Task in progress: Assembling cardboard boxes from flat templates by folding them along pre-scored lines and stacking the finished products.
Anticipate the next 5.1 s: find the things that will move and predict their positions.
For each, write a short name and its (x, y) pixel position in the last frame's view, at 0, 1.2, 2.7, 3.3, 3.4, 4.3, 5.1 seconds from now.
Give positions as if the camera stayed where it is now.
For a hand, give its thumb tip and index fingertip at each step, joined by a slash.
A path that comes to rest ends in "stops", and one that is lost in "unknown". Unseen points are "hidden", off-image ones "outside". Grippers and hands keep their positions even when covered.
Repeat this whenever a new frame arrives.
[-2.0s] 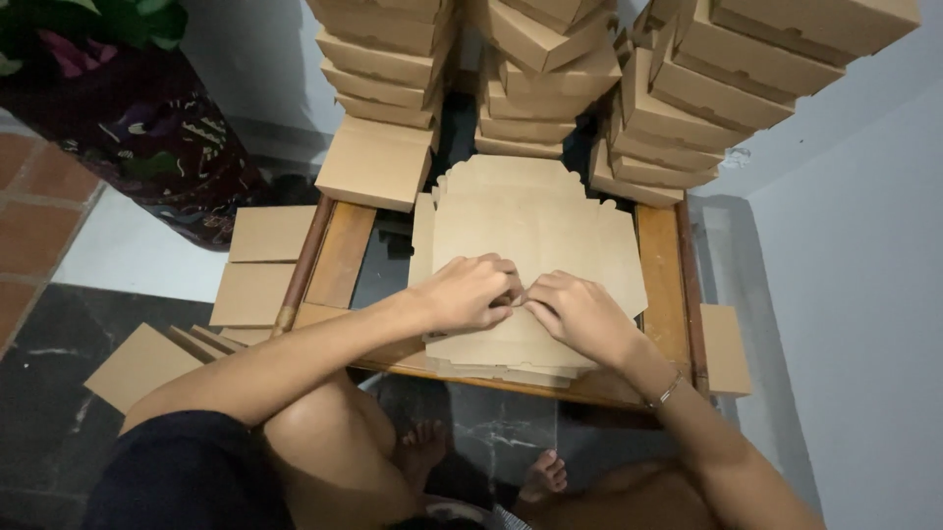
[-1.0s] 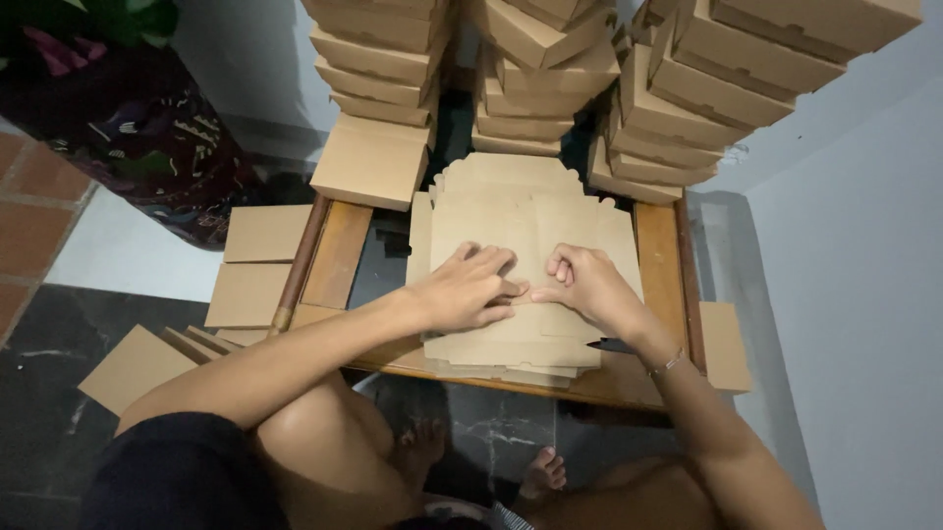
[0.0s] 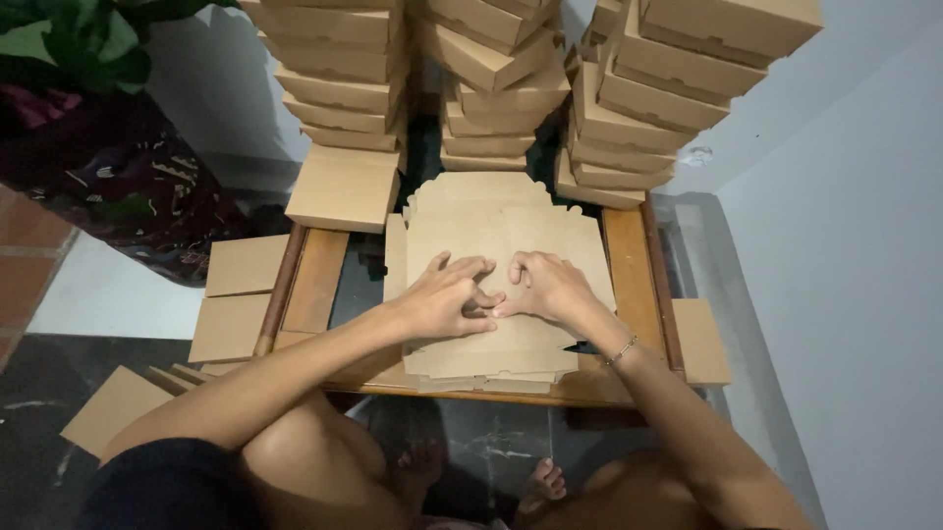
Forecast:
flat brown cardboard box template: (497, 262) (497, 264) (498, 262) (508, 259) (508, 261) (448, 246) (447, 248)
left hand: (491, 330)/(496, 307) (495, 326)/(498, 307) (497, 316)/(499, 290) (515, 286)/(515, 284) (521, 280)/(519, 281) (488, 321)/(480, 303) (491, 312)/(483, 302)
right hand: (499, 317)/(518, 286) (499, 314)/(518, 291) (545, 336)/(558, 298) (583, 317)/(566, 285) (584, 307)/(572, 279) (509, 319)/(502, 301) (507, 308)/(509, 307)

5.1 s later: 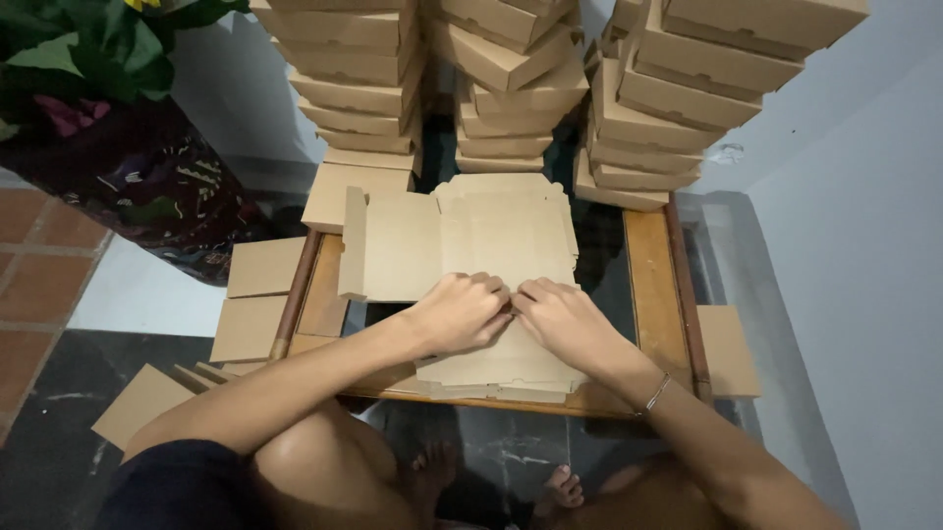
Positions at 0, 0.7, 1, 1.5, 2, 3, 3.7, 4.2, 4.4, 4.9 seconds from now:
left hand: (504, 315)/(496, 305) (499, 308)/(494, 313) (503, 310)/(498, 310) (503, 291)/(497, 297) (501, 286)/(506, 275) (503, 297)/(508, 285) (503, 299)/(506, 284) (498, 293)/(505, 282) (494, 289)/(504, 284) (486, 285)/(502, 283)
right hand: (520, 311)/(523, 310) (520, 312)/(523, 312) (523, 304)/(526, 312) (518, 291)/(523, 290) (520, 284)/(520, 277) (536, 308)/(542, 264) (525, 309)/(529, 296) (553, 314)/(532, 310) (538, 314)/(515, 307) (532, 306)/(498, 309)

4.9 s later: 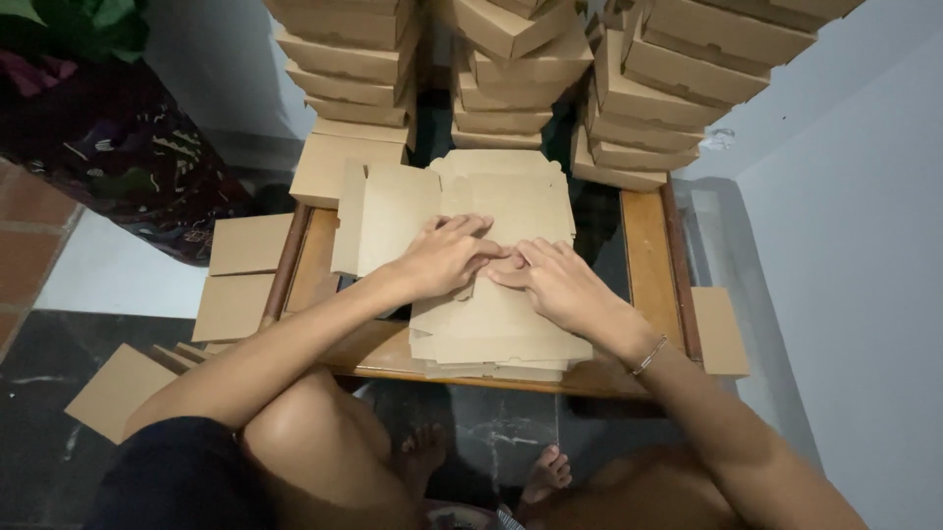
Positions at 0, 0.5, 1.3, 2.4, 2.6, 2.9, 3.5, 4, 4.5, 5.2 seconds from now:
left hand: (484, 260)/(500, 258) (484, 261)/(501, 257) (481, 258)/(500, 257) (483, 256)/(497, 257) (485, 254)/(501, 252) (483, 256)/(502, 256) (484, 258)/(500, 255) (490, 259)/(500, 258) (475, 260)/(500, 259) (499, 273)/(502, 245)
right hand: (531, 281)/(496, 284) (539, 287)/(513, 291) (540, 273)/(517, 285) (539, 278)/(514, 282) (553, 270)/(530, 280) (530, 278)/(507, 285) (564, 279)/(557, 288) (522, 298)/(513, 292) (514, 280)/(508, 283) (550, 305)/(546, 270)

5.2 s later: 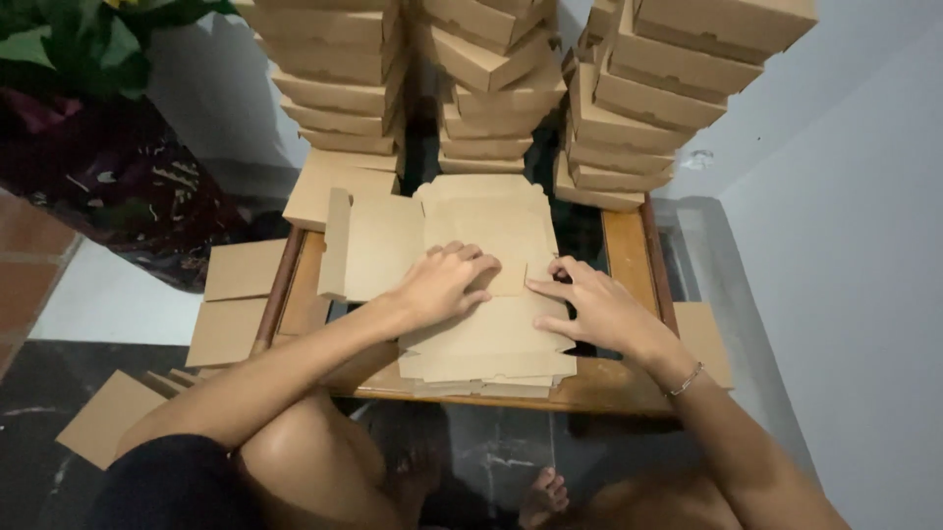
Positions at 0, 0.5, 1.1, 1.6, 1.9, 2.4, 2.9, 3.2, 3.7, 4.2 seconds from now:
flat brown cardboard box template: (439, 250) (433, 261) (439, 264) stops
left hand: (488, 295)/(491, 269) (493, 294)/(489, 294) (512, 311)/(522, 317) (503, 336)/(521, 303) (506, 339)/(521, 303) (507, 340)/(525, 294) (506, 339)/(526, 309) (505, 339)/(526, 306) stops
right hand: (538, 326)/(534, 292) (538, 322)/(525, 295) (544, 318)/(548, 324) (539, 318)/(554, 327) (538, 314)/(547, 323) (543, 302)/(542, 303) (546, 303)/(551, 282) (543, 312)/(553, 300) (546, 317)/(553, 303) (537, 315)/(554, 303)

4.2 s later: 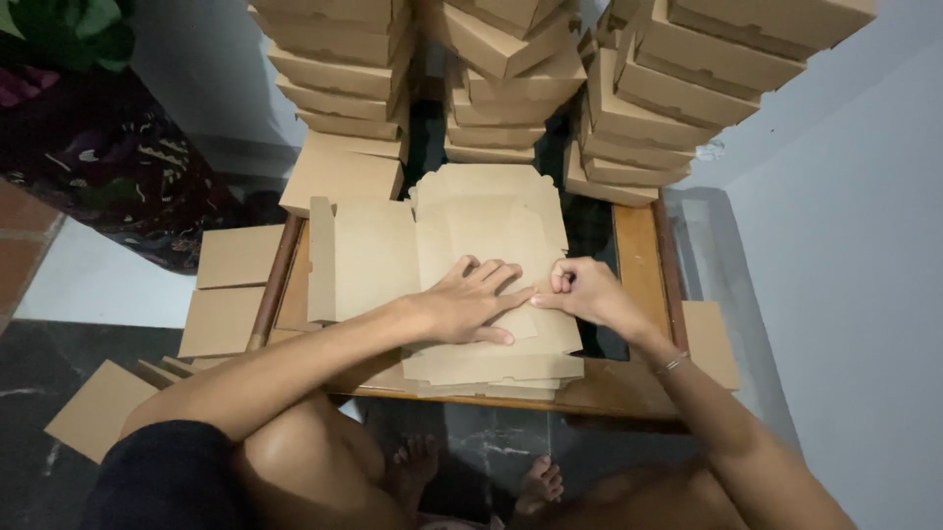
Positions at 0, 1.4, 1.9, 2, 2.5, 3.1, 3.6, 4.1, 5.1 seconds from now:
flat brown cardboard box template: (436, 261) (430, 268) (428, 266) (429, 265) (429, 266) (427, 273) (433, 263) (432, 300) (504, 260)
left hand: (509, 339)/(526, 294) (519, 342)/(531, 282) (520, 340)/(532, 282) (520, 340)/(531, 282) (519, 340)/(527, 281) (526, 322)/(525, 282) (474, 229)/(476, 196) (477, 215)/(486, 202) (423, 237)/(389, 171)
right hand: (539, 309)/(557, 296) (556, 303)/(569, 279) (541, 302)/(545, 290) (542, 300)/(545, 304) (558, 308)/(528, 309) (571, 300)/(563, 315) (569, 301)/(564, 307) (577, 283)/(577, 291) (626, 258)/(626, 243)

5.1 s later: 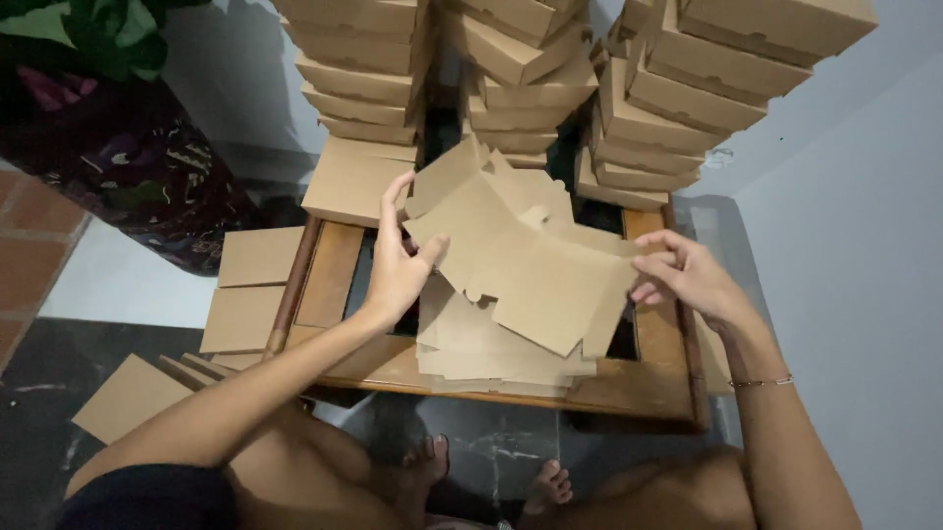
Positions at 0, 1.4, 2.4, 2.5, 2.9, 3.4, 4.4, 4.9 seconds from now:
flat brown cardboard box template: (519, 262) (553, 277) stops
left hand: (441, 239)/(409, 175) (469, 291)/(468, 285) (472, 299)/(467, 300) (473, 302)/(468, 302) (470, 302)/(466, 304) (466, 298)/(461, 299) (471, 297)/(475, 265) (470, 304)/(480, 262)
right hand: (639, 261)/(638, 246) (677, 243)/(677, 237) (487, 315)/(482, 299) (487, 310)/(483, 300) (484, 303)/(483, 303) (483, 294)/(480, 294) (481, 291)/(483, 272) (478, 314)/(474, 299)

